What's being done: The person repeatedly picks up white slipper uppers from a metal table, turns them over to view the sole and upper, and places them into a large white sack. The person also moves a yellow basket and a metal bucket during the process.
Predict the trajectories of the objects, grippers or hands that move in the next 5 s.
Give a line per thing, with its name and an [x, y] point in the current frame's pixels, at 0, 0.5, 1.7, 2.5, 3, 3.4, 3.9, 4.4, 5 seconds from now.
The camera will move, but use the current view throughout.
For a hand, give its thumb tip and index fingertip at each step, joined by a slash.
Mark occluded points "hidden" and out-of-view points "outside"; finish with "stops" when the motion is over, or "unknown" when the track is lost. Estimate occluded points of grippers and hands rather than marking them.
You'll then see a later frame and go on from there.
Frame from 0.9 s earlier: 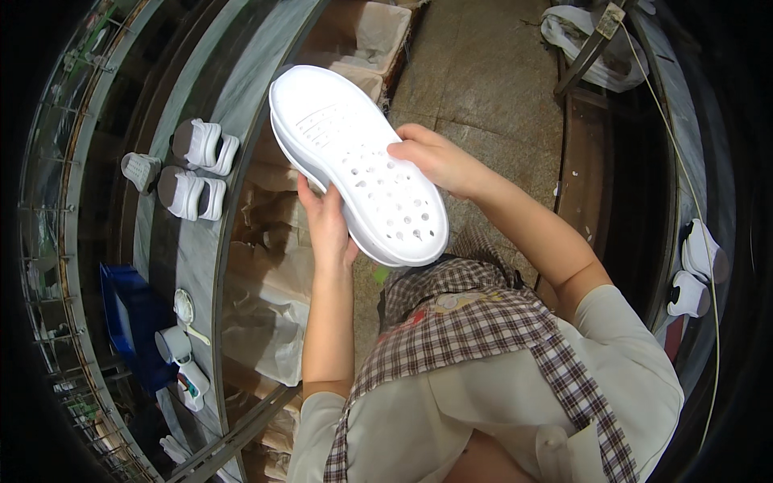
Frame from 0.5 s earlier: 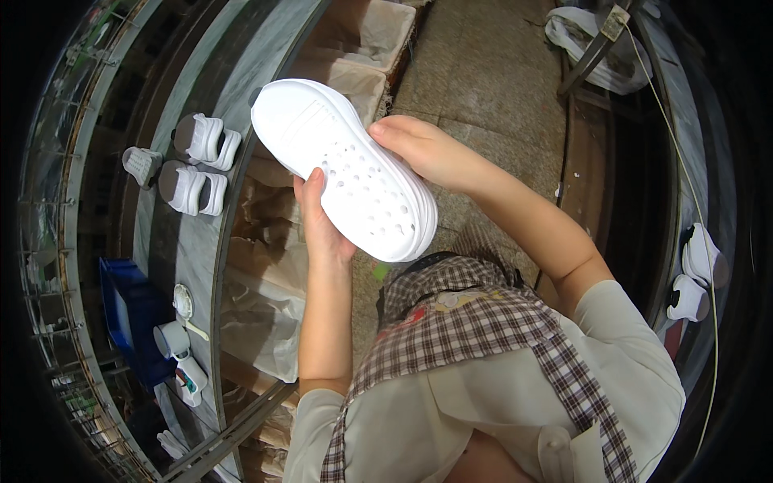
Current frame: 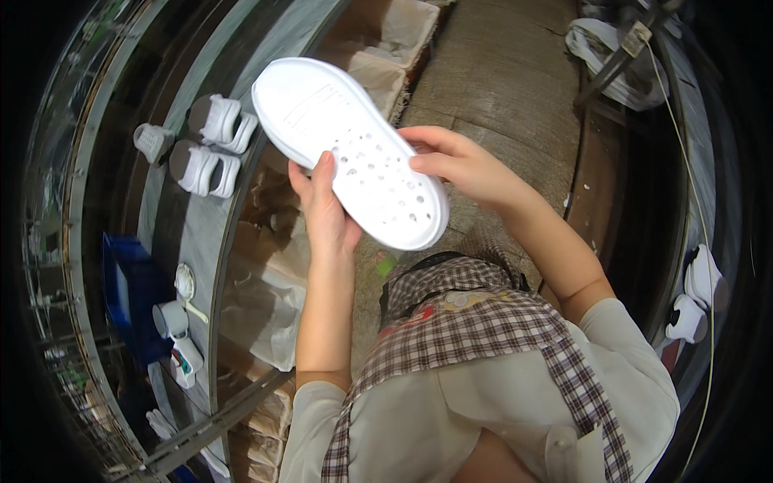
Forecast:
stacked pair of white perforated soles: [349, 152] [343, 144] [165, 105] [192, 112] stops
stacked pair of white soles with dark tips: [153, 141] [153, 141] [153, 141] [153, 141] hidden hidden hidden hidden [511, 141]
left hand: [326, 153]/[309, 146] [319, 139]/[308, 138] [156, 113]/[177, 99] [185, 122]/[192, 119] [176, 169]/[167, 160] unknown
right hand: [410, 163]/[394, 140] [430, 220]/[414, 137] [444, 177]/[439, 174] [379, 200]/[377, 198] [358, 226]/[358, 222] [345, 226]/[349, 223] [380, 209]/[380, 206] [405, 173]/[403, 144] [586, 187]/[558, 163]

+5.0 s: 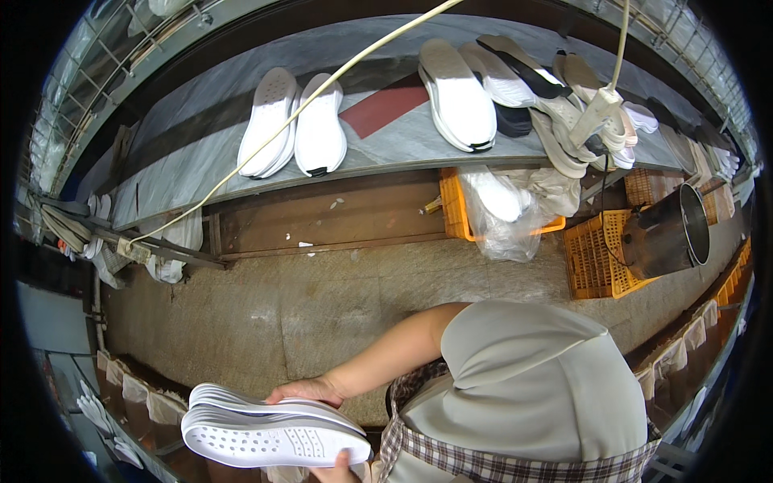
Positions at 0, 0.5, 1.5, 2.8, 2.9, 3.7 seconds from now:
stacked pair of white soles with dark tips: [275, 430] [293, 407] [270, 457] outside outside outside
left hand: [318, 433]/[307, 418] [287, 416]/[295, 394] [292, 437]/[278, 421] [328, 478]/[302, 476] [328, 479]/[303, 476] outside
right hand: [266, 400]/[266, 431] [291, 364]/[300, 398] [270, 391]/[276, 408] [331, 458]/[289, 438] [333, 457]/[289, 438] [322, 459]/[312, 471]

